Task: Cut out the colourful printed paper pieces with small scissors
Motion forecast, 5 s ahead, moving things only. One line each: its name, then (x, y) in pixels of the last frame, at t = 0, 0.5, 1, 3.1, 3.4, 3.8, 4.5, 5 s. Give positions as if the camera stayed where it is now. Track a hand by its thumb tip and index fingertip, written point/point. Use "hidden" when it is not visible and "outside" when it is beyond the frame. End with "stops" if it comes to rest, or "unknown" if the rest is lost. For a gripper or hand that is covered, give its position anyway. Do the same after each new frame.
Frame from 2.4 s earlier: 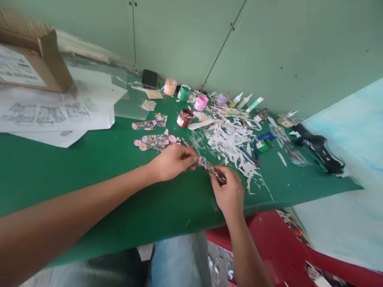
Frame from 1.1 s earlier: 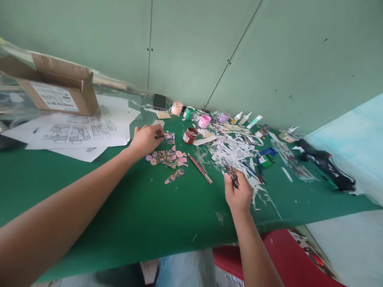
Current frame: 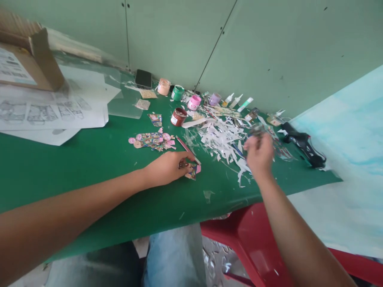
metal plier-style hole punch: (257, 136) (213, 180) (209, 181) (211, 185) (211, 185) (206, 182) (208, 181) (205, 182)
colourful paper cutout with pink ends: (192, 168) (189, 173) (188, 176) stops
left hand: (190, 170)/(194, 164) (185, 166)/(187, 170) stops
right hand: (247, 136)/(241, 140) (212, 180)/(208, 177) (209, 181)/(205, 177) unknown

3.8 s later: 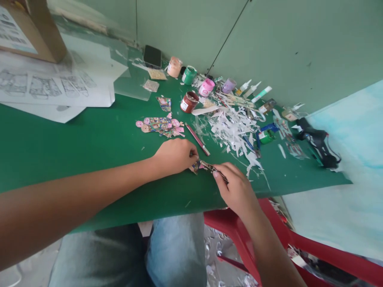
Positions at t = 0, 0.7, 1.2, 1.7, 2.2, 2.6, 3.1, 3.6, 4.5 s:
metal plier-style hole punch: (215, 171) (217, 170) (215, 172) (215, 172) (215, 174) (217, 175) (233, 171) (220, 173) (219, 173)
colourful paper cutout with pink ends: (196, 166) (195, 165) (196, 164) (196, 165) (197, 168) (200, 167) (208, 164) (199, 160) (200, 164)
left hand: (195, 157)/(195, 159) (193, 155)/(193, 158) (193, 155)/(193, 158) (193, 156)/(193, 159) (195, 161)/(193, 163) (199, 164)/(195, 170) (208, 158)/(203, 160) (197, 151)/(190, 160) (195, 154)/(189, 164)
right hand: (216, 174)/(210, 170) (216, 172)/(212, 169) (229, 167)/(228, 165) (245, 146)/(242, 170) (212, 175)/(213, 175) (218, 176)/(216, 177) (227, 172)/(231, 175) (218, 174)/(217, 172) (216, 173)/(215, 173)

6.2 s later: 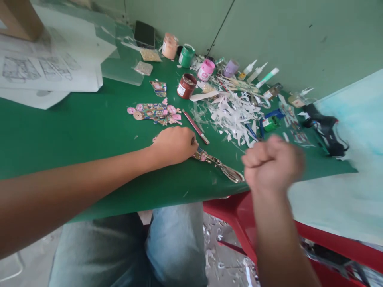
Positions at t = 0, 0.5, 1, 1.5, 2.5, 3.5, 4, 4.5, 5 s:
metal plier-style hole punch: (225, 168) (217, 158) (206, 145) (214, 140) (209, 139) (216, 163) stops
colourful paper cutout with pink ends: (200, 154) (202, 144) (193, 132) (199, 124) (154, 121) stops
wide colourful paper cutout: (159, 88) (159, 88) (159, 88) (159, 88) (157, 89) (194, 153) (195, 148) (195, 145) (200, 152)
left hand: (191, 143)/(188, 149) (200, 147)/(196, 147) (193, 136)/(197, 137) (200, 125)/(199, 123) (160, 94)/(155, 84) (191, 138)/(191, 143) (191, 135)/(194, 137) (191, 131)/(195, 136) (195, 141)/(200, 143)
right hand: (267, 132)/(271, 158) (211, 159)/(212, 159) (206, 146)/(206, 153) (211, 143)/(212, 140) (210, 143)/(211, 148) (214, 163)/(212, 162) stops

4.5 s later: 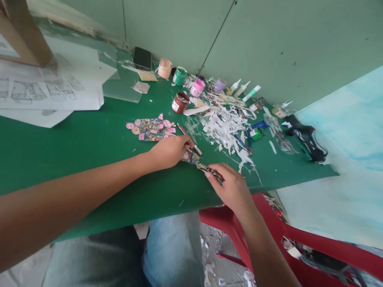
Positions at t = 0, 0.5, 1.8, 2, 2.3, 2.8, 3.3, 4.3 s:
metal plier-style hole punch: (211, 171) (212, 172) (218, 177) (218, 177) (218, 177) (211, 176) (218, 175) (213, 172)
wide colourful paper cutout: (191, 157) (196, 163) (194, 162) (194, 160) (195, 163) (198, 164) (197, 160) (194, 159)
left hand: (186, 145)/(190, 149) (191, 153)/(195, 155) (190, 152)/(194, 155) (191, 153)/(195, 156) (191, 153)/(194, 155) (197, 165)/(198, 164) (201, 161)/(196, 168) (189, 154)/(192, 151)

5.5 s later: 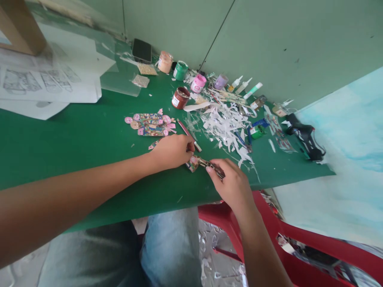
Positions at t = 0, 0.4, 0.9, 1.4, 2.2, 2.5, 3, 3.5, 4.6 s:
metal plier-style hole punch: (212, 167) (213, 167) (208, 164) (208, 164) (210, 174) (211, 176) (223, 171) (218, 160) (222, 157)
wide colourful paper cutout: (192, 163) (192, 163) (193, 163) (195, 162) (198, 166) (196, 165) (201, 155) (200, 155) (206, 163)
left hand: (188, 153)/(191, 153) (188, 153)/(191, 153) (188, 152)/(191, 153) (188, 153)/(191, 153) (197, 160)/(196, 158) (197, 159)/(197, 160) (203, 153)/(202, 151) (201, 153)/(200, 153) (208, 160)/(202, 168)
right hand: (209, 167)/(209, 164) (210, 168)/(210, 164) (219, 165)/(219, 159) unknown

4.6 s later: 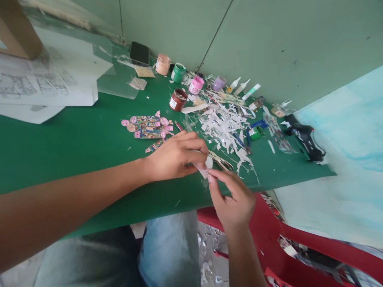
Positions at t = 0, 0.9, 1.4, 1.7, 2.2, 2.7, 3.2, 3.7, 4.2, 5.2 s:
wide colourful paper cutout: (204, 167) (203, 166) (205, 162) (206, 162) (202, 166) (198, 167) (198, 168) (197, 168) (196, 166) (196, 165)
right hand: (215, 176)/(207, 172) (216, 174)/(211, 174) (216, 173)/(212, 174) (209, 171)/(202, 171) (213, 173)/(209, 171) (205, 172)/(205, 176) (206, 172)/(206, 174) (206, 169)/(206, 174) (207, 165)/(205, 167) (212, 169)/(204, 167)

